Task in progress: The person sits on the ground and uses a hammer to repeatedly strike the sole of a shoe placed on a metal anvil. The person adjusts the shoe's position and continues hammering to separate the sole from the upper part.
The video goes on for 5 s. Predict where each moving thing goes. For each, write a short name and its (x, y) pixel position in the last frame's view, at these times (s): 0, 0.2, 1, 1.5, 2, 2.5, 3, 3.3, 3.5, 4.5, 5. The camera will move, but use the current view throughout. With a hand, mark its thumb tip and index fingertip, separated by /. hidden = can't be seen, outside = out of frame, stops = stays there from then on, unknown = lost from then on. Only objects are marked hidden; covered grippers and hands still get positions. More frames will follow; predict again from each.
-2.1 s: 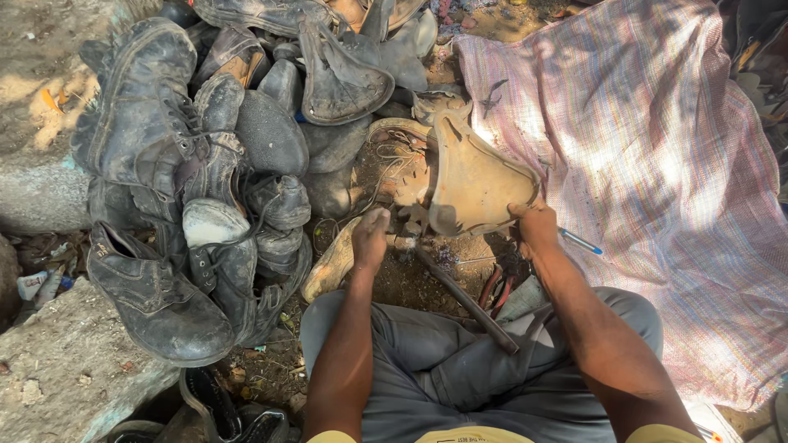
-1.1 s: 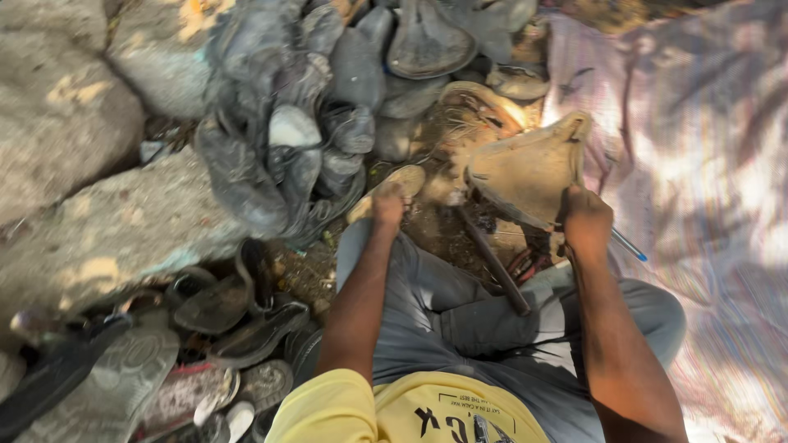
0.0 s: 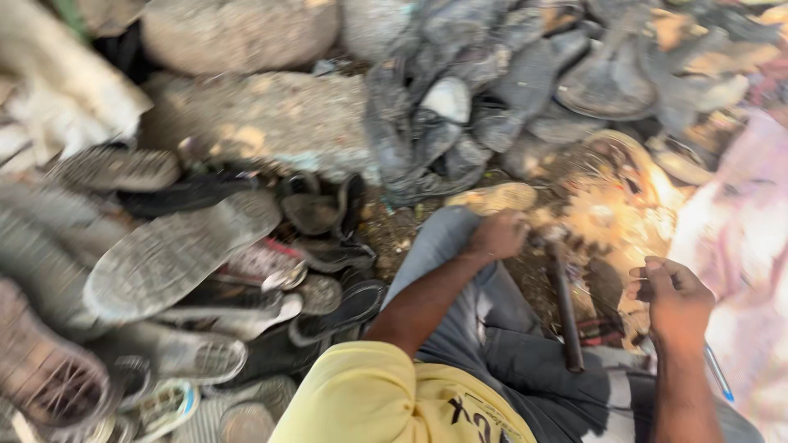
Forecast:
dusty dark bicycle seat: (603, 81) (603, 81) (603, 81) (646, 91) (571, 183) (585, 171) (568, 191) (575, 186) (578, 182) (580, 190) (581, 189)
metal hammer: (563, 289) (563, 289) (563, 289) (563, 289) (571, 294) (612, 251) (607, 253) (598, 258) (602, 255) (618, 214) (595, 240)
left hand: (525, 227)/(523, 221) (519, 225)/(516, 221) (561, 146)/(567, 127) (599, 101)/(601, 85) (540, 194)/(528, 187) (552, 187)/(546, 177) (556, 183)/(538, 160) (565, 205)/(549, 187) (559, 193)/(549, 176) (562, 205)/(551, 181) (566, 205)/(553, 184)
right hand: (650, 268)/(644, 265) (643, 286)/(644, 285) (599, 280)/(601, 275) (600, 281)/(601, 275) (552, 293)/(555, 304) (594, 269)/(597, 279) (595, 259)/(597, 274) (585, 266)/(586, 282) (588, 266)/(590, 284) (618, 225)/(607, 250) (601, 246)/(599, 267)

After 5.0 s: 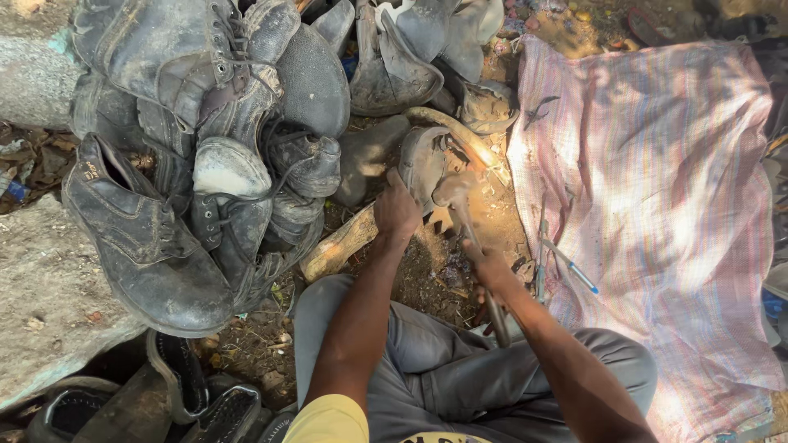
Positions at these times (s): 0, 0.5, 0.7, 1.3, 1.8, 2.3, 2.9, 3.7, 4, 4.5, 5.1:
dusty dark bicycle seat: (422, 166) (418, 168) (414, 166) (416, 159) (427, 161) (405, 150) (417, 151) (411, 137) (417, 141) (425, 159) (423, 164)
metal hammer: (469, 236) (492, 264) (493, 268) (497, 263) (498, 260) (495, 263) (491, 264) (492, 264) stops
left hand: (416, 193)/(392, 171) (415, 188)/(399, 182) (393, 178)/(373, 189) (403, 168)/(378, 141) (412, 143)/(390, 148) (390, 179)/(383, 166) (406, 169)/(401, 168) (391, 159)/(392, 157) (384, 159)/(405, 155) (448, 195)/(428, 205) (400, 162)/(379, 147)
right hand: (475, 238)/(481, 258) (494, 262)/(484, 287) (496, 259)/(482, 283) (496, 257)/(482, 281) (494, 255)/(481, 280) (492, 258)/(478, 276) stops

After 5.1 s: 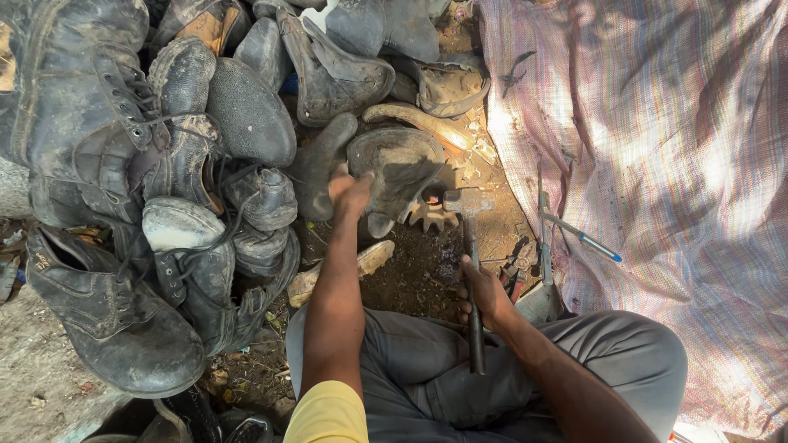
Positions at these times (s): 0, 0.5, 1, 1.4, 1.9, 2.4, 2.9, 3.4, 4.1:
dusty dark bicycle seat: (394, 170) (393, 159) (395, 160) (394, 161) (392, 167) (383, 178) (435, 222) (432, 225) (427, 222)
metal hammer: (472, 256) (460, 273) (436, 230) (436, 207) (436, 247) (436, 296) (455, 360) stops
left hand: (369, 174)/(346, 164) (367, 174)/(352, 159) (372, 177)/(357, 163) (373, 177)/(358, 163) (372, 183)/(350, 162) (365, 194)/(357, 199) (398, 228)/(372, 219) (387, 224)/(382, 221) (364, 221)/(373, 240)
right hand: (465, 257)/(460, 278) (458, 262)/(462, 280) (473, 236)/(480, 229) (503, 224)/(500, 248) (463, 247)/(468, 266) (453, 253)/(473, 229) (452, 247)/(452, 256) (448, 254)/(448, 255) (431, 265)/(429, 264)

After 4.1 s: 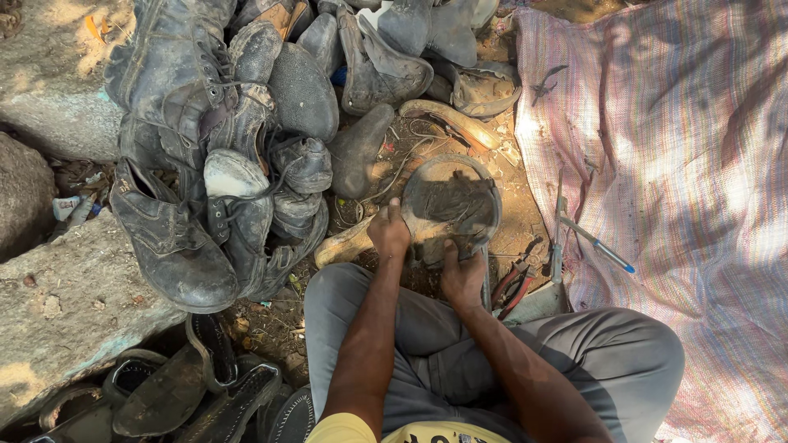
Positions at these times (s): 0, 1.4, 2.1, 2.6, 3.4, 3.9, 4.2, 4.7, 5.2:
dusty dark bicycle seat: (451, 207) (453, 195) (453, 188) (449, 179) (438, 163) (414, 202) (411, 241) stops
left hand: (394, 201)/(400, 220) (410, 203)/(409, 222) (424, 224)/(415, 228) (436, 220)/(423, 223) (439, 209)/(426, 205) (386, 194)/(383, 181) (391, 183)/(395, 183) (406, 204)/(409, 180) (406, 183)/(398, 192)
right hand: (450, 242)/(448, 243) (428, 268)/(428, 260) (430, 244)/(442, 221) (436, 224)/(451, 217) (441, 218)/(442, 212) (418, 194)/(420, 205) (407, 222)/(413, 198) (423, 211)/(431, 200) (419, 219)/(418, 197)

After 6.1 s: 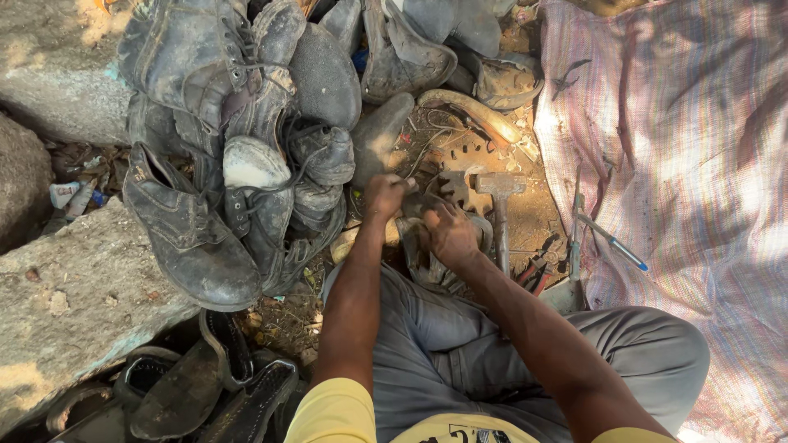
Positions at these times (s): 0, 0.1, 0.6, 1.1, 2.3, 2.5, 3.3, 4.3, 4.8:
dusty dark bicycle seat: (428, 237) (429, 238) (429, 231) (419, 226) (422, 220) (428, 207) (411, 195) (538, 149) (618, 144)
grey bicycle seat cover: (437, 258) (435, 262) (448, 264) (523, 235) hidden hidden hidden hidden hidden
yellowish foam seat padding: hidden hidden (428, 237) (419, 233) (427, 232) (432, 223) (555, 80) hidden hidden
left hand: (412, 185)/(407, 190) (413, 185)/(404, 189) (395, 171)/(392, 181) (376, 169)/(377, 176) (380, 162)/(374, 167) (399, 185)/(363, 176) (381, 186)/(375, 185) (428, 261)/(426, 254) (449, 271)/(446, 266)
right hand: (419, 227)/(430, 221) (421, 228)/(430, 211) (455, 255)/(458, 248) (558, 202)/(572, 195) (399, 264)/(409, 252) (411, 226)/(420, 227) (568, 66)/(572, 62) (575, 187)/(578, 163) (625, 174)/(639, 162)

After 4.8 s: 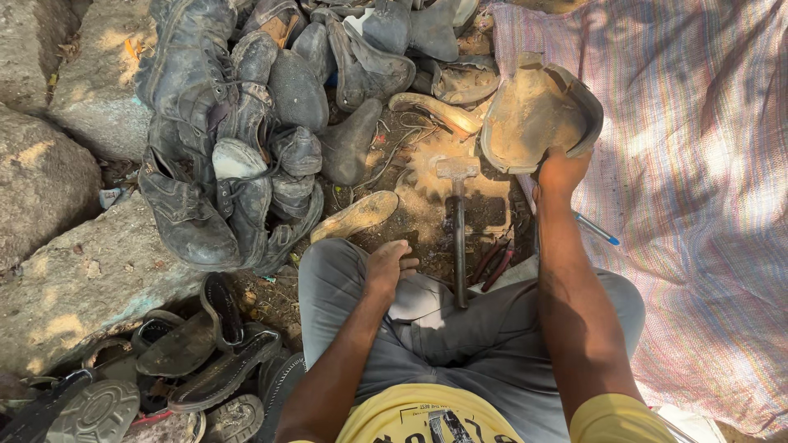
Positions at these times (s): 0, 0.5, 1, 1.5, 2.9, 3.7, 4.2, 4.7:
dusty dark bicycle seat: (539, 119) (392, 209) (273, 268) hidden hidden hidden hidden hidden
tan laced shoe: (355, 217) (355, 217) (355, 217) (355, 217) (363, 179) (423, 183) (349, 7) (390, 17)
left hand: (402, 240)/(405, 240) (374, 220)/(377, 222) (380, 252)/(385, 254) (392, 230)/(384, 229) (375, 195)/(354, 185) (436, 196)/(402, 185) (367, 55)/(349, 52) (387, 127)/(367, 103)
right hand: (549, 145)/(561, 133) (435, 210)/(438, 204) (310, 305)/(310, 271) (334, 315)/(321, 289) (465, 217)/(473, 219) (442, 237)/(449, 202) (451, 226)/(457, 206) (456, 228)/(460, 211)

